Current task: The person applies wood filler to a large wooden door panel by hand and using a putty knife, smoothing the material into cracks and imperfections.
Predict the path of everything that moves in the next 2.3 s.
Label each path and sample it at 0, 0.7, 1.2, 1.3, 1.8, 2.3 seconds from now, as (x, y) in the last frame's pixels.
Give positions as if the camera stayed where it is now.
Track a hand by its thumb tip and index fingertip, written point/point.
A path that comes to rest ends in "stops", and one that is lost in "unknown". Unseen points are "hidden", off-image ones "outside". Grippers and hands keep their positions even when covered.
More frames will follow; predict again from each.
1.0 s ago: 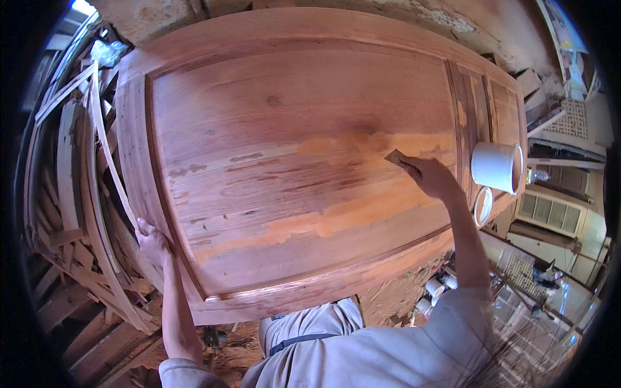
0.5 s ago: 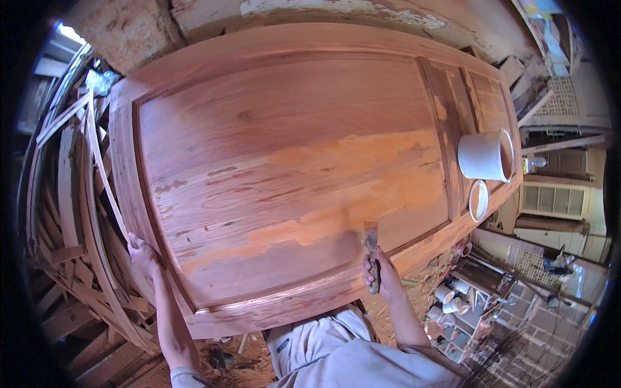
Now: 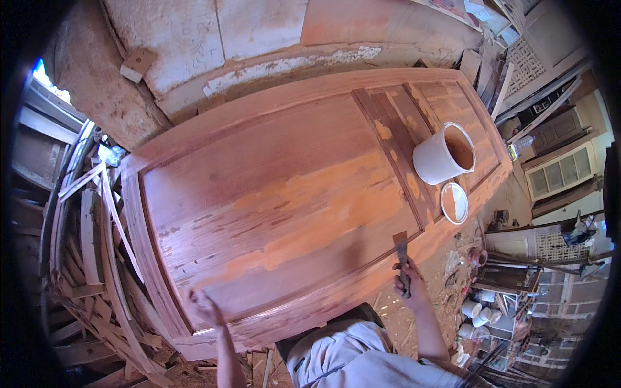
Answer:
metal putty knife with dark handle: (403, 263) (449, 149) (448, 149) (443, 144) (444, 145) (454, 147)
left hand: (199, 292)/(193, 290) (325, 312)/(310, 311) (334, 317)/(321, 323) (329, 314)/(318, 320) (328, 313)/(319, 315) (330, 313)/(322, 313)
right hand: (408, 268)/(405, 258) (454, 156)/(448, 148) (456, 152)/(451, 151) (451, 148)/(447, 148) (453, 148)/(448, 149) (462, 149)/(458, 150)

